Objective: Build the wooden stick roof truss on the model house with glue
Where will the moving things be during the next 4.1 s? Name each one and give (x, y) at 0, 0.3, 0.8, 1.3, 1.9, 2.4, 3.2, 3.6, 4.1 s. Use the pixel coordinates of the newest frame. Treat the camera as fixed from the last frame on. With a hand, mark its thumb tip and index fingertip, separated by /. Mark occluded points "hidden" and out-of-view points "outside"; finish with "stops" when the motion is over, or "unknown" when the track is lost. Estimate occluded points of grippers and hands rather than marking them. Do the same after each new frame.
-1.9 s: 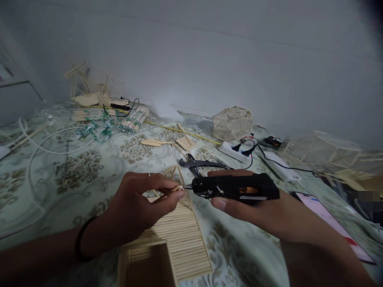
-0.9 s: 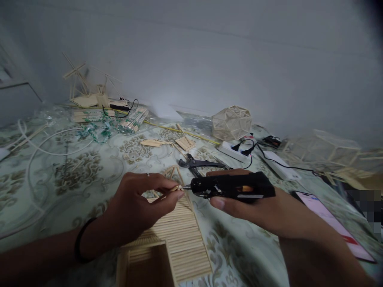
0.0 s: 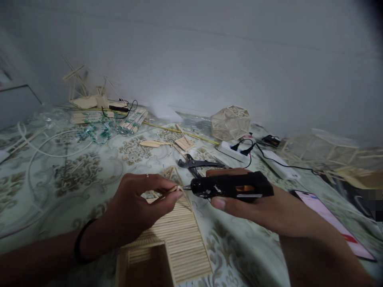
black hot glue gun: (232, 187) (231, 187) (231, 187) (255, 174) (254, 198) stops
wooden stick model house: (169, 238) (169, 238) (169, 238) (169, 238) (169, 238) (169, 238) (169, 238) (162, 233) (164, 237)
left hand: (176, 191)/(181, 198) (176, 191)/(181, 198) (176, 190)/(182, 199) (177, 190)/(179, 199) (175, 190)/(179, 198) (176, 192)/(181, 199) (139, 202)/(145, 202) (137, 204)/(142, 208) unknown
right hand: (206, 200)/(201, 193) (205, 200)/(202, 193) (206, 202)/(204, 191) (239, 178)/(248, 184) (273, 195)/(272, 191) (184, 198)/(183, 194) (207, 199)/(202, 200) (196, 204)/(193, 197) (190, 212)/(190, 200)

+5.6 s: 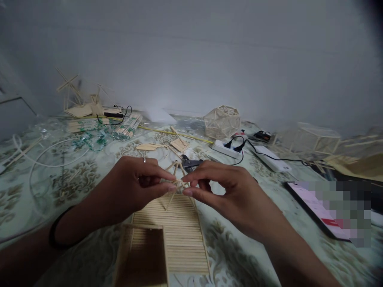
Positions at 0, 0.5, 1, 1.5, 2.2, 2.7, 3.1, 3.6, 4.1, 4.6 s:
left hand: (173, 185)/(179, 186) (174, 183)/(179, 188) (173, 186)/(177, 189) (174, 186)/(177, 190) (175, 186)/(178, 189) (174, 186)/(178, 189) (173, 186)/(177, 189) (158, 171)/(156, 174) (131, 151)/(132, 163) (117, 166)/(120, 162)
right hand: (180, 187)/(181, 189) (178, 185)/(178, 188) (178, 185)/(179, 191) (180, 185)/(181, 193) (180, 185)/(181, 194) (180, 184)/(180, 193) (179, 184)/(179, 191) (184, 189)/(184, 188) (254, 172)/(257, 194) (241, 183)/(236, 181)

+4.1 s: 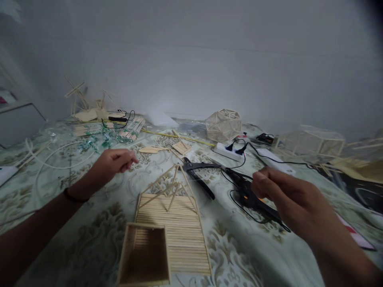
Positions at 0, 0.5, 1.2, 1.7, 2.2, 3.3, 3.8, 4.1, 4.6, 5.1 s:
short wooden stick: hidden hidden hidden hidden (142, 158) (210, 151) (137, 144) (171, 152) (168, 171) (167, 171)
short wooden stick: hidden hidden hidden hidden (143, 160) (280, 182) (357, 186) (360, 161) hidden hidden
left hand: (135, 153)/(136, 165) (122, 168)/(124, 164) (129, 173)/(134, 164) (148, 161)/(149, 154) (145, 157)/(145, 152) (210, 172)/(202, 180) (143, 155)/(145, 162) (178, 163)/(173, 169) (175, 187)/(175, 178) (180, 185)/(177, 183)
right hand: (252, 174)/(257, 195) (242, 185)/(237, 184) (242, 180)/(239, 186) (258, 172)/(269, 200) (261, 172)/(258, 188) (269, 176)/(259, 180) (373, 159)/(373, 173) (295, 156)/(289, 165) (182, 188)/(180, 183) (193, 177)/(187, 181)

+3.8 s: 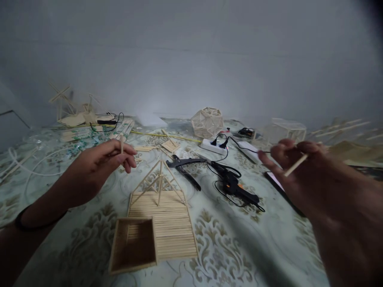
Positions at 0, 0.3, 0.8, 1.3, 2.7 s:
short wooden stick: (122, 145) (153, 150) (153, 168) (152, 168) (155, 171)
short wooden stick: (296, 165) (287, 145) hidden hidden (188, 183)
left hand: (127, 154)/(131, 161) (159, 159)/(156, 165) (160, 181)/(160, 174) (163, 178)/(162, 177) (164, 178)/(161, 183)
right hand: (304, 143)/(306, 154) (248, 145)/(246, 153) (166, 181)/(165, 177) (174, 171)/(170, 175) (170, 176)/(169, 182)

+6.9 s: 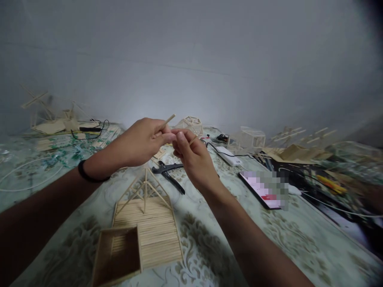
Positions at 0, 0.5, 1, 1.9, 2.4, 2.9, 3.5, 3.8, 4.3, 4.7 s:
black hot glue gun: (211, 186) (211, 186) (211, 186) (211, 186) (210, 185) (231, 182) (171, 226) (166, 226) (169, 227) (171, 228)
short wooden stick: (167, 121) (109, 136) (106, 159) (102, 200) (107, 202) (104, 207) (107, 190) (113, 196) (116, 197) (116, 196)
short wooden stick: (193, 140) (241, 154) (294, 188) (193, 212) (192, 217) stops
left hand: (174, 137)/(167, 145) (123, 142)/(121, 145) (96, 158)/(96, 172) (99, 198)/(101, 202) (97, 197)/(93, 202) (94, 202)/(93, 207) (101, 196)/(99, 195) (104, 201)/(105, 199) (107, 204)/(108, 200) (107, 204)/(109, 200)
right hand: (176, 129)/(168, 137) (251, 140)/(236, 152) (272, 177)/(269, 182) (187, 206)/(194, 212) (218, 194)/(218, 189) (224, 189)/(227, 189) (168, 229)/(167, 234) (164, 232)/(161, 234) (166, 233)/(162, 233) (167, 236)/(163, 234)

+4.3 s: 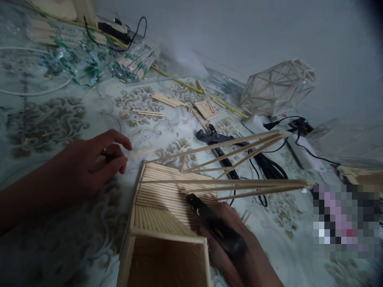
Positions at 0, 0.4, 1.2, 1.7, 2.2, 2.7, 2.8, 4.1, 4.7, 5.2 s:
black hot glue gun: (215, 225) (216, 226) (222, 232) (202, 230) (201, 232) (201, 231) (201, 231) (272, 246) (286, 211) (292, 210)
short wooden stick: (141, 152) (141, 152) (142, 156) (145, 161) (144, 160) (143, 161) (143, 161) hidden (193, 185) (191, 173)
short wooden stick: (246, 217) (246, 217) (246, 217) (246, 217) (246, 217) (246, 217) (246, 217) (246, 217) (246, 217) (235, 233)
left hand: (126, 159)/(128, 152) (127, 160)/(129, 153) (128, 161)/(130, 153) (129, 165)/(135, 157) (128, 164)/(134, 157) (128, 164)/(126, 164) (128, 165)/(126, 164) unknown
right hand: (205, 227)/(200, 226) (204, 229)/(199, 225) (208, 231)/(204, 234) (208, 246)/(192, 222) (206, 245)/(190, 222) (206, 241)/(192, 226) (206, 241)/(193, 226) (247, 239)/(253, 258) (296, 207)/(293, 206) (249, 230)/(234, 224)

